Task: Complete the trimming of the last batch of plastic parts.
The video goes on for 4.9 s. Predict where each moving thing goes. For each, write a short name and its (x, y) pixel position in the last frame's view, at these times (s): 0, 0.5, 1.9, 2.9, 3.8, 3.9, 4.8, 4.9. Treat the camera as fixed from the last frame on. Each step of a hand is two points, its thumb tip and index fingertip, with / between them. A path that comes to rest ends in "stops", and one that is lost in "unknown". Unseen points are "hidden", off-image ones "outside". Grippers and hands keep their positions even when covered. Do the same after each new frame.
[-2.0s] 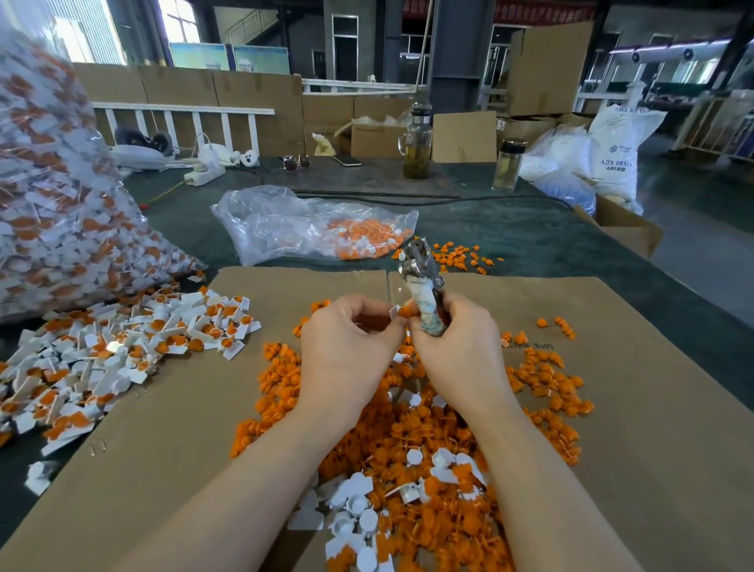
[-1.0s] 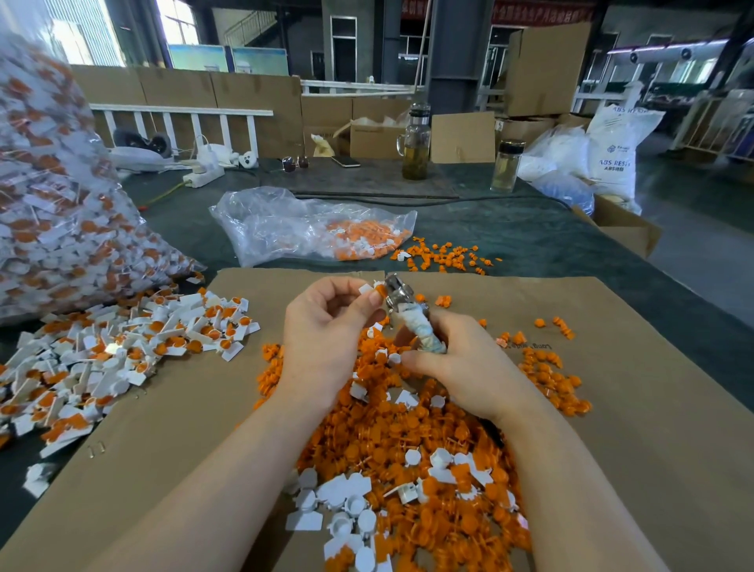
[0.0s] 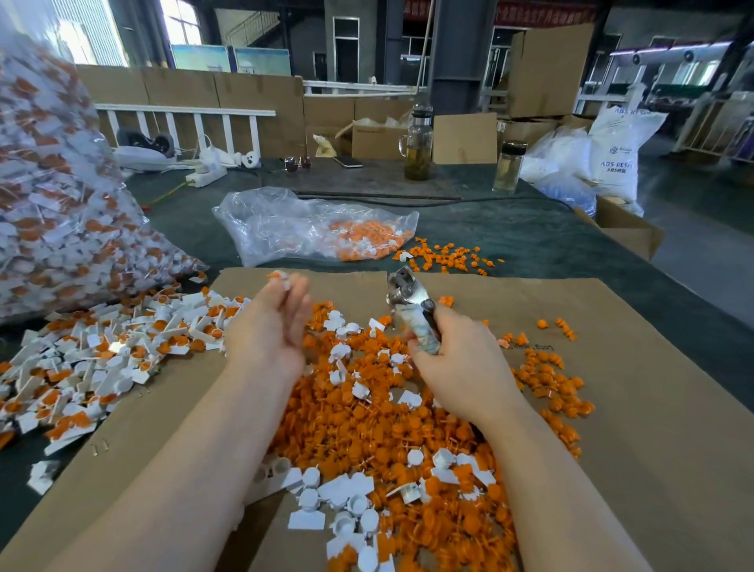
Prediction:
metal cutting pliers with taped red handles: (413, 310) (413, 312) (341, 342) (424, 270) (434, 262) stops
white plastic tab cap: hidden hidden hidden (371, 322) (387, 302) (387, 300) (396, 301) (395, 300)
orange plastic pin: hidden hidden hidden (391, 319) (401, 301) stops
left hand: (283, 278)/(287, 278) (190, 271)/(214, 279) (337, 342)/(334, 340) (375, 340)/(382, 320) (397, 314)/(394, 316) (397, 313)/(394, 314) (401, 309)/(399, 309) (402, 308)/(400, 308)
right hand: (409, 337)/(410, 337) (410, 341)/(414, 333) (360, 362)/(358, 341) (402, 312)/(402, 314) (408, 299)/(415, 295) stops

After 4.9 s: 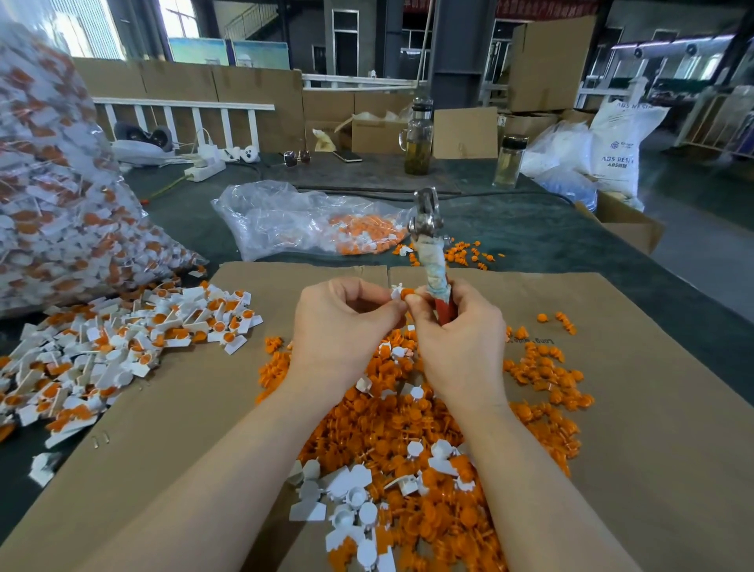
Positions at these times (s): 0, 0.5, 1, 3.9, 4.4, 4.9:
metal cutting pliers with taped red handles: (431, 252) (417, 260) (412, 291) (398, 311) (363, 335) (403, 287)
white plastic tab cap: (396, 292) (379, 292) (360, 276) hidden hidden hidden
orange plastic pin: (406, 294) (390, 294) (372, 276) hidden hidden hidden
white plastic tab cap: hidden hidden hidden (342, 378) (342, 378) (359, 341)
left hand: (403, 300)/(401, 300) (388, 292)/(379, 298) (368, 281)/(364, 281) (206, 302)/(205, 281) (336, 372)/(339, 361) (361, 353)/(357, 359)
right hand: (409, 290)/(417, 287) (402, 304)/(399, 291) (406, 339)/(403, 326) (403, 341)/(418, 351) (376, 353)/(380, 339) (396, 321)/(400, 323)

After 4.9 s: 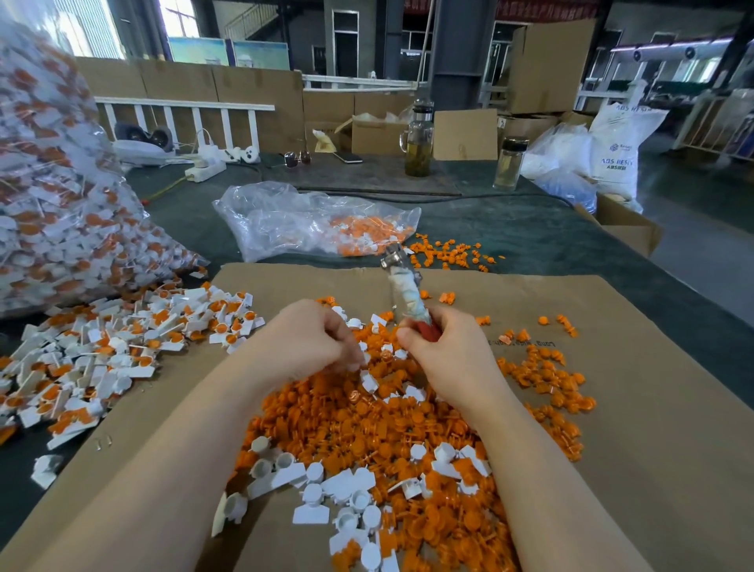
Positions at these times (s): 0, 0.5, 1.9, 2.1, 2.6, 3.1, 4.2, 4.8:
metal cutting pliers with taped red handles: (405, 290) (424, 267) (412, 273) (422, 280) (411, 310) (402, 309) (399, 313) (389, 337)
white plastic tab cap: (362, 344) (379, 308) (384, 302) (374, 292) (361, 281) (354, 279) hidden hidden
orange plastic pin: hidden (396, 309) (397, 304) (387, 295) (374, 281) (366, 280) hidden hidden
left hand: (363, 355)/(359, 362) (383, 317)/(382, 309) (392, 299)/(384, 310) (380, 293)/(376, 300) (367, 284)/(365, 287) (360, 282)/(363, 284) (180, 310)/(188, 293) (380, 393)/(380, 374)
right hand: (399, 323)/(402, 326) (402, 302)/(406, 302) (403, 311)/(401, 303) (410, 328)/(408, 318) (407, 363)/(402, 349) (412, 361)/(403, 367) (402, 344)/(408, 349) (398, 359)/(403, 353)

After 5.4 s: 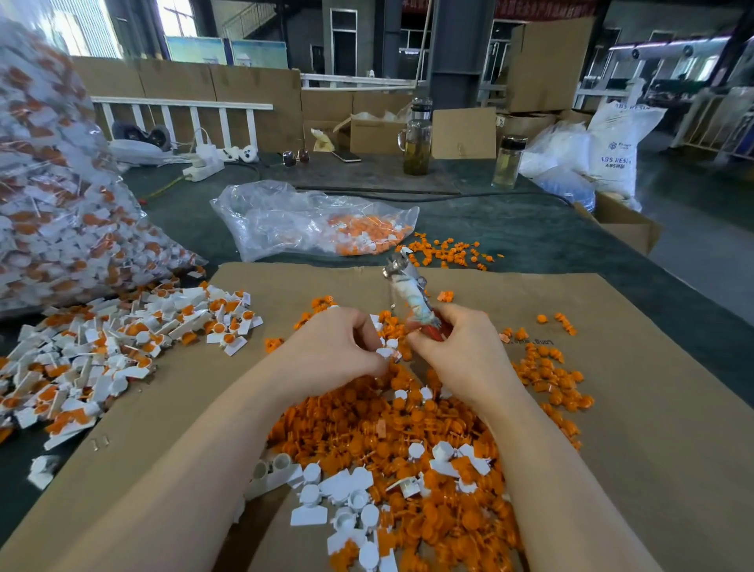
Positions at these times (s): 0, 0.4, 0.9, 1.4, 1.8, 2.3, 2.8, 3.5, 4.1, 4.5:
metal cutting pliers with taped red handles: (411, 294) (422, 278) (431, 269) (430, 266) (426, 266) (417, 266) (426, 265) (426, 263) (406, 305) (402, 305)
white plastic tab cap: (384, 353) (384, 326) (381, 306) (385, 299) (395, 297) (396, 300) (383, 294) (390, 294) (354, 274) (354, 274)
orange plastic pin: hidden (412, 321) (406, 307) (406, 300) (408, 299) (406, 301) (394, 296) (400, 296) (366, 275) (365, 275)
left hand: (387, 366)/(375, 355) (386, 345)/(385, 326) (390, 311)/(378, 323) (392, 308)/(388, 305) (398, 307)/(399, 300) (398, 306)/(398, 301) (391, 299)/(382, 296) (396, 297)/(389, 295) (362, 278)/(360, 275) (362, 281)/(363, 278)
right hand: (408, 331)/(409, 321) (413, 320)/(413, 310) (409, 305)/(417, 301) (409, 302)/(417, 299) (405, 300)/(420, 299) (404, 303)/(413, 293) (413, 308)/(407, 300) (404, 296)/(407, 304) (395, 353)/(394, 335) (401, 353)/(396, 354)

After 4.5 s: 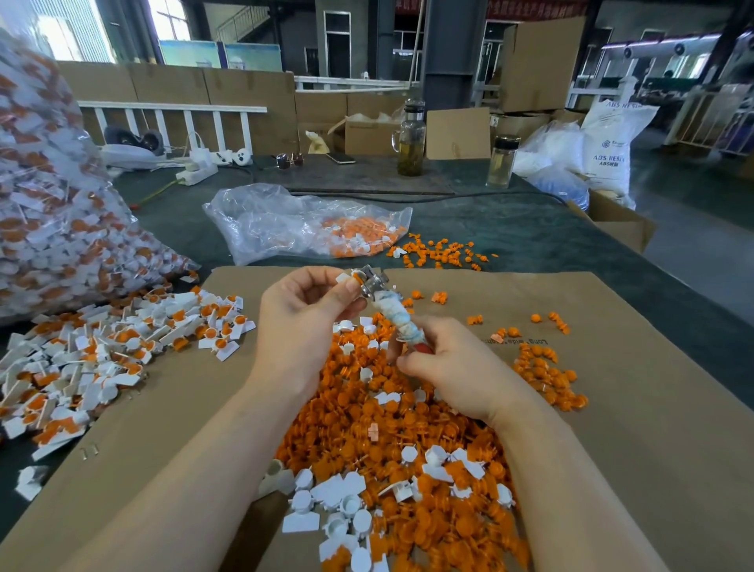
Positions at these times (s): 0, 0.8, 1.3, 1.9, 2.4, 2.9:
metal cutting pliers with taped red handles: (394, 308) (415, 298) (383, 338) (387, 344) (387, 344) (396, 351)
left hand: (353, 284)/(353, 281) (167, 352)/(201, 332) (337, 326)/(340, 324) (376, 376)/(372, 369) (375, 374)/(362, 377) (382, 344)/(367, 358)
right hand: (394, 356)/(387, 357) (412, 330)/(417, 339) (387, 362)/(404, 364) (407, 371)/(413, 362) (406, 367)/(415, 359) (386, 380)/(413, 344)

